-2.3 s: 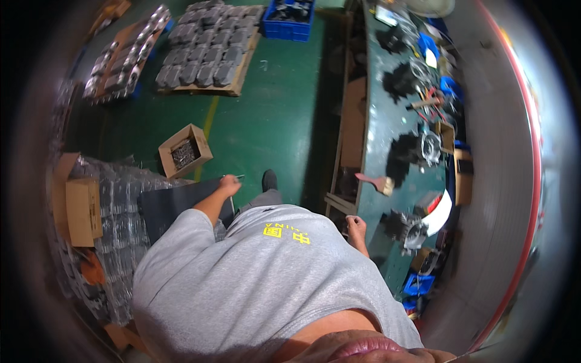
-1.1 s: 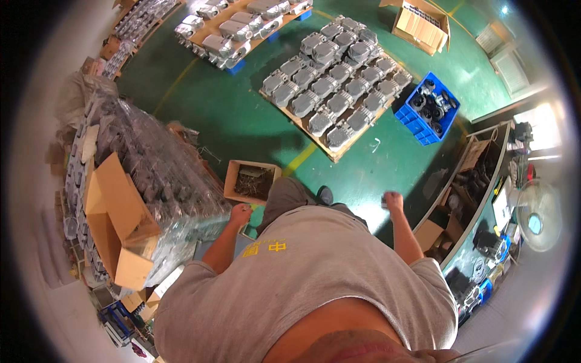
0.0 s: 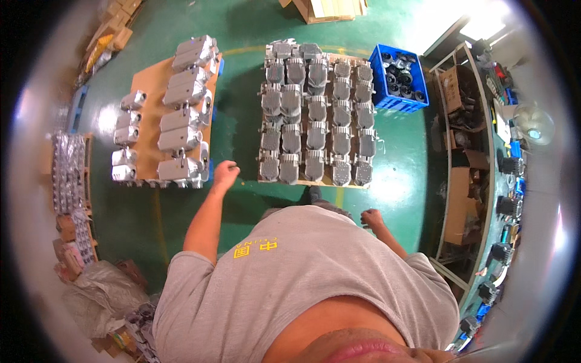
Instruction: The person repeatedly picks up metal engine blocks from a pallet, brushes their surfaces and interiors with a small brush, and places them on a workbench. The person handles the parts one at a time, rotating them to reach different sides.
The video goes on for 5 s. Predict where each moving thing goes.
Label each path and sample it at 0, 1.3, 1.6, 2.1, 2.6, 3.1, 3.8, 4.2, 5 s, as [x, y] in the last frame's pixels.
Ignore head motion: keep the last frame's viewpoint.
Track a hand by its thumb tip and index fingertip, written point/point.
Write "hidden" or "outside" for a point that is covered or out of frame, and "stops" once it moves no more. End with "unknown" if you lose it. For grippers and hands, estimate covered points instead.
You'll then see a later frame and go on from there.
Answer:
finned metal engine block: [290, 100] [290, 100] [290, 97] [293, 96] [301, 105] [318, 216] [344, 265] [364, 279] [395, 307]
finned metal engine block: [271, 99] [271, 99] [270, 96] [268, 94] [254, 98] [219, 104] [312, 111] [364, 146] [463, 241]
left hand: [237, 169]/[233, 164] [263, 111]/[253, 96] [276, 105]/[259, 95] [274, 104]/[255, 94] [253, 107]/[243, 92] [214, 116]/[217, 94] [297, 121]/[313, 94] [352, 151]/[368, 127] [456, 239]/[468, 233]
right hand: [362, 214]/[361, 216] [282, 127]/[300, 115] [278, 117]/[296, 102] [282, 111]/[300, 99] [291, 120]/[311, 109] [301, 223]/[327, 225] [326, 262]/[347, 276] [350, 276]/[364, 291] [389, 301]/[383, 317]

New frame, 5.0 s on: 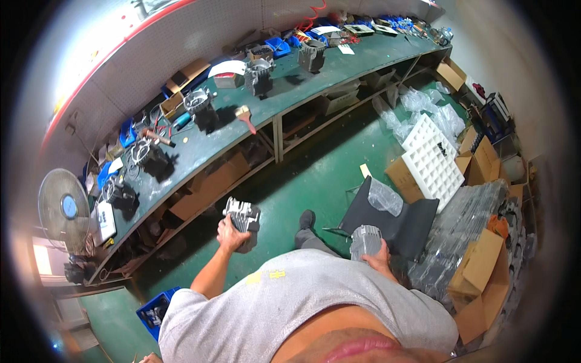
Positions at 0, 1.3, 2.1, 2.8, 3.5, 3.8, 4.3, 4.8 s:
finned metal engine block: [366, 243] [347, 65] [337, 68] [356, 70] [377, 79] [377, 77] [373, 81] [375, 88]
finned metal engine block: [241, 221] [294, 79] stops
small brush with reddish handle: [246, 118] [246, 118] [236, 138] [271, 98] [358, 61] [362, 66] [369, 72] [355, 64]
left hand: [249, 236]/[228, 215] [302, 89]/[286, 74] [245, 143]/[237, 148] [282, 109]/[274, 104] [353, 60]/[355, 62] [358, 68]/[359, 68] [364, 71]/[364, 72] [354, 66]/[355, 67]
right hand: [363, 258]/[382, 238] [347, 82]/[357, 66] [333, 78]/[346, 65] [363, 90]/[367, 71] [383, 97]/[385, 79] [384, 95]/[384, 78] [376, 97]/[379, 81] [376, 101]/[381, 86]

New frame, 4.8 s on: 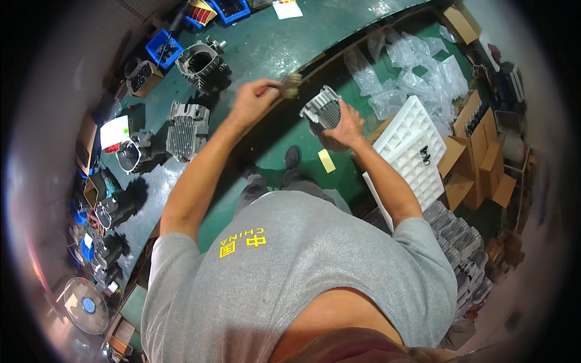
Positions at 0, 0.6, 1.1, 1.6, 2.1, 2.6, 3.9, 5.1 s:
finned metal engine block: [325, 114] [338, 123] [350, 116] [356, 119] [357, 125] [365, 121] [331, 129] [268, 16]
small brush with reddish handle: [281, 87] [265, 94] [330, 124] [308, 111] [281, 73] [317, 97] [276, 94] [214, 246]
left hand: [279, 95]/[283, 90] [268, 101]/[273, 97] [304, 125]/[310, 119] [292, 122]/[298, 117] [277, 84]/[281, 78] [291, 111]/[295, 102] [264, 95]/[269, 93] [210, 244]/[214, 247]
right hand: [326, 133]/[342, 98] [347, 120]/[347, 113] [367, 114]/[352, 114] [379, 124]/[358, 116] [367, 133]/[350, 118] [379, 125]/[354, 114] [334, 158]/[352, 119] [260, 34]/[289, 19]

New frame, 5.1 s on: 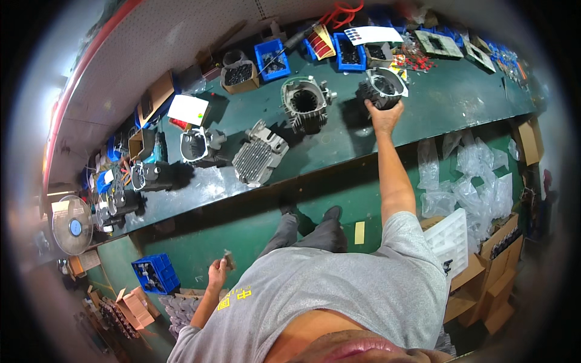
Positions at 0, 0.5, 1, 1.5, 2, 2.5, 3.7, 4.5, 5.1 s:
finned metal engine block: [260, 154] [260, 154] [260, 154] [257, 151] [261, 151] [329, 181] [402, 195] [406, 209] [409, 215]
small brush with reddish handle: [227, 261] [231, 230] [224, 231] [224, 231] [223, 230] [299, 149] [382, 163] [402, 203] [407, 184]
left hand: [224, 257]/[226, 261] [227, 232]/[230, 232] [220, 232]/[222, 232] [219, 232]/[222, 231] [219, 232]/[221, 231] [284, 161]/[290, 155] [386, 171]/[385, 165] [390, 194]/[395, 189] [396, 184]/[399, 183]
right hand: [367, 100]/[398, 98] [358, 128]/[379, 134] [264, 159]/[273, 158] [260, 152]/[279, 157] [263, 157]/[276, 155] [337, 188]/[345, 175] [389, 208]/[420, 194] [395, 219]/[425, 206] [415, 221]/[416, 213]

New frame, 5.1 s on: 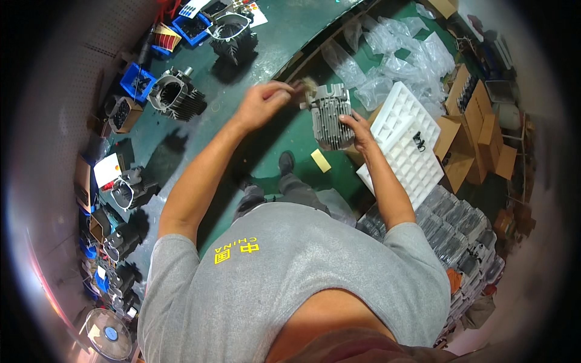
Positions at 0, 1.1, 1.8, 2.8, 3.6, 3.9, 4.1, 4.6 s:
finned metal engine block: [331, 116] [331, 125] [334, 120] [337, 122] [327, 115] [322, 127] [327, 134] [332, 135]
small brush with reddish handle: [297, 90] [282, 68] [307, 84] [260, 73] hidden hidden hidden [291, 95]
left hand: [285, 97]/[290, 95] [282, 70]/[280, 68] [300, 92]/[304, 85] [257, 73]/[259, 70] [304, 111]/[316, 108] [310, 103]/[329, 107] [312, 111]/[321, 113] [283, 94]/[290, 91]
right hand: [342, 117]/[343, 110] [341, 139]/[357, 108] [340, 143]/[362, 108] [342, 145]/[366, 115] [324, 158]/[367, 119] [336, 167]/[353, 99] [338, 172]/[346, 105] [335, 166]/[352, 119]

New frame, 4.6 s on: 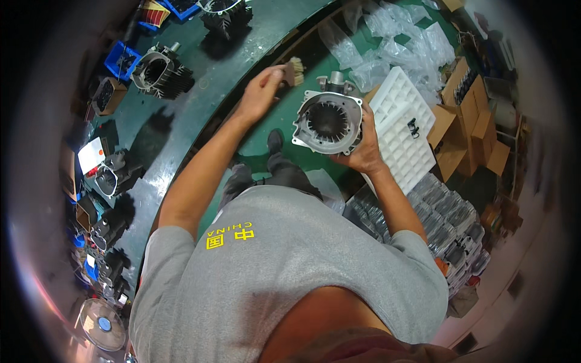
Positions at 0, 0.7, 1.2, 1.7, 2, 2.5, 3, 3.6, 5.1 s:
finned metal engine block: [330, 119] [342, 108] [348, 102] [361, 98] [377, 98] [322, 9] outside outside [287, 7]
small brush with reddish handle: [287, 74] [265, 51] [261, 83] [297, 76] [261, 81] [213, 111] [208, 90] [242, 98] [197, 167]
left hand: [278, 72]/[286, 69] [261, 54]/[263, 49] [266, 86]/[271, 83] [283, 88]/[287, 80] [257, 88]/[259, 84] [206, 116]/[208, 113] [204, 95]/[205, 93] [241, 103]/[238, 101] [205, 169]/[201, 167]
right hand: [330, 151]/[352, 103] [334, 115]/[354, 92] [349, 96]/[345, 95] [376, 96]/[346, 90] [380, 100]/[351, 92] [332, 33]/[331, 35] outside outside [281, 92]/[279, 86]

